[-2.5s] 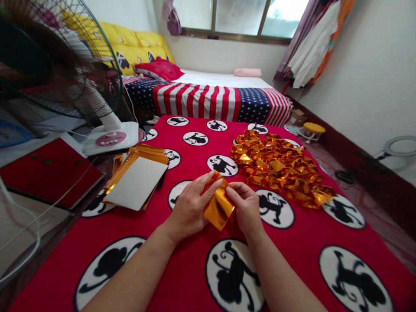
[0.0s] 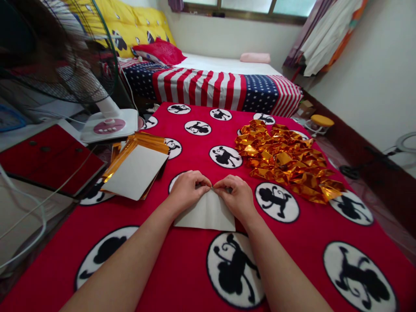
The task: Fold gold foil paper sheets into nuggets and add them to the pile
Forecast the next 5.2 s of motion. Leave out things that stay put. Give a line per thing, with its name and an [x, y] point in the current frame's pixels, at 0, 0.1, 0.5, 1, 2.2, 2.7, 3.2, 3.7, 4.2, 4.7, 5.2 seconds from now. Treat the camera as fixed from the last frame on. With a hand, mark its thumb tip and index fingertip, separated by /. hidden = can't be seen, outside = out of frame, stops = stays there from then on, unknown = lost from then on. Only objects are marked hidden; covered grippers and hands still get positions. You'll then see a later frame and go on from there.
left hand: [208, 189]/[212, 188] [208, 188]/[212, 188] [207, 189]/[212, 190] [208, 188]/[212, 190] [217, 189]/[220, 192] [217, 189]/[220, 193] [217, 189]/[219, 193] [217, 189]/[218, 194] [216, 188]/[219, 190] [213, 180]/[214, 186] [213, 186]/[214, 189]
right hand: [216, 188]/[214, 188] [217, 188]/[214, 189] [221, 188]/[215, 189] [229, 188]/[222, 191] [234, 191]/[229, 192] [237, 191]/[229, 194] [239, 192]/[230, 194] [230, 185]/[230, 191] [224, 188]/[226, 194] [223, 188]/[224, 192] [221, 187]/[223, 191]

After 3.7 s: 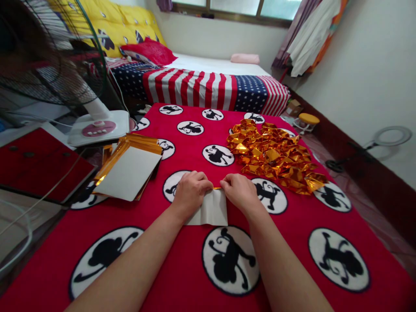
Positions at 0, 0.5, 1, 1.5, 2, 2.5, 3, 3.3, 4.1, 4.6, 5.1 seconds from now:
gold foil paper sheet: [210, 208] [209, 208] [202, 207] [202, 207] [201, 206] [202, 207] [203, 209] stops
left hand: [211, 187]/[212, 191] [210, 185]/[212, 187] [206, 178]/[207, 184] [207, 184]/[207, 187] [206, 188]/[204, 185] [204, 182]/[205, 186] [208, 186]/[207, 188] [204, 184]/[206, 187] [203, 185]/[204, 187] [207, 186]/[207, 190] [204, 184]/[204, 188]
right hand: [223, 182]/[224, 188] [217, 185]/[219, 191] [216, 185]/[217, 188] [214, 184]/[216, 188] [213, 185]/[214, 188] [215, 185]/[216, 188] [214, 186]/[215, 190] [212, 184]/[213, 188] [220, 186]/[217, 189] [210, 185]/[209, 187] [215, 182]/[215, 182]

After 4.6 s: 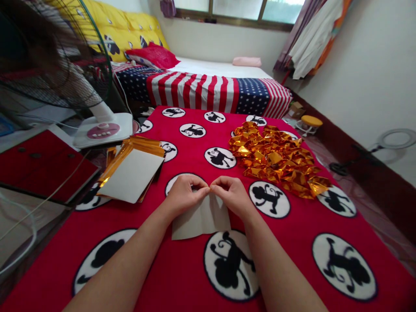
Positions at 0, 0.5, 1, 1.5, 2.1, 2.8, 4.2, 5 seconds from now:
gold foil paper sheet: [203, 214] [202, 213] [202, 214] [206, 212] [215, 190] [211, 188] [217, 181] [206, 178]
left hand: [209, 189]/[209, 193] [206, 187]/[206, 191] [201, 189]/[203, 191] [200, 187]/[202, 190] [204, 180]/[201, 183] [199, 171]/[197, 178] [190, 167]/[197, 179] [196, 173]/[190, 162]
right hand: [212, 188]/[211, 189] [217, 185]/[217, 185] [216, 189]/[214, 192] [219, 185]/[219, 188] [228, 172]/[231, 165] [221, 179]/[225, 168] [229, 177]/[231, 180] [222, 177]/[224, 176]

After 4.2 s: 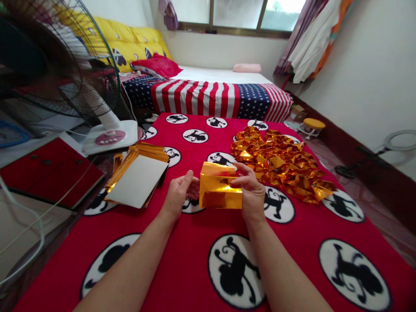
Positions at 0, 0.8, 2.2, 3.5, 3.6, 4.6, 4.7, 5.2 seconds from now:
gold foil paper sheet: [220, 185] [209, 182] [210, 178] [211, 184] [211, 184] [210, 181] [209, 181] [211, 186]
left hand: [194, 172]/[200, 184] [199, 178]/[193, 167] [206, 188]/[204, 179] [205, 184]/[201, 180] [204, 183]/[200, 180] [201, 183]/[198, 180] stops
right hand: [232, 182]/[233, 184] [224, 182]/[227, 181] [219, 188]/[221, 181] [220, 186]/[226, 181] [220, 186]/[225, 180] [222, 185]/[223, 185] stops

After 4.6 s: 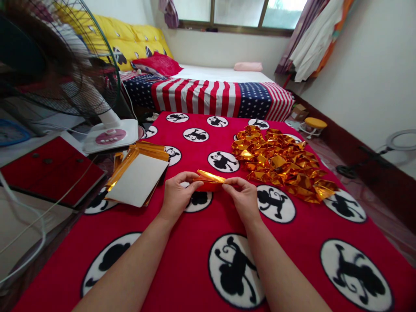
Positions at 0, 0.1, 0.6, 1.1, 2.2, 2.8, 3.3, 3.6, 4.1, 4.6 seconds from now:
gold foil paper sheet: [211, 180] [210, 180] [212, 185] [211, 190] stops
left hand: [202, 182]/[199, 179] [201, 182]/[198, 180] [202, 181]/[198, 182] [207, 186]/[206, 184] [207, 186]/[205, 179] [204, 183]/[203, 184] [203, 182]/[202, 183] [203, 181]/[202, 183] [204, 181]/[195, 168] [208, 183]/[198, 170]
right hand: [223, 184]/[224, 184] [223, 184]/[224, 184] [222, 185]/[225, 185] [220, 187]/[223, 187] [219, 189]/[222, 189] [220, 188]/[223, 189] [220, 188]/[222, 189] [220, 188]/[222, 189] [220, 188]/[223, 190] [212, 189]/[213, 191]

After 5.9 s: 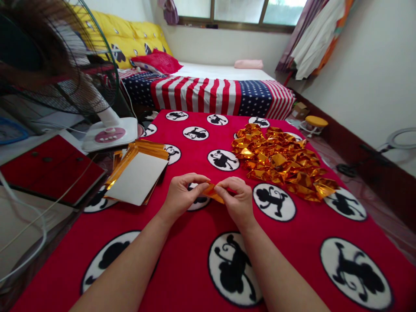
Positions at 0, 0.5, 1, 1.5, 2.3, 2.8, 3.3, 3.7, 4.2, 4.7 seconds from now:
gold foil paper sheet: [212, 192] [212, 193] [211, 192] [211, 192] [209, 188] [209, 189] [210, 183] [209, 186] [177, 204] [184, 204]
left hand: [210, 185]/[210, 182] [208, 184]/[209, 185] [212, 189]/[208, 182] [216, 190]/[211, 189] [203, 183]/[199, 181] [200, 179]/[201, 180] [201, 180]/[198, 179] [199, 177]/[197, 177] [197, 178]/[199, 173] [205, 190]/[212, 181]
right hand: [216, 186]/[217, 193] [214, 186]/[216, 194] [215, 187]/[215, 194] [213, 188]/[213, 193] [219, 185]/[220, 189] [221, 185]/[222, 190] [224, 184]/[226, 187] [223, 186]/[225, 191] [193, 211]/[194, 213] [209, 188]/[210, 195]

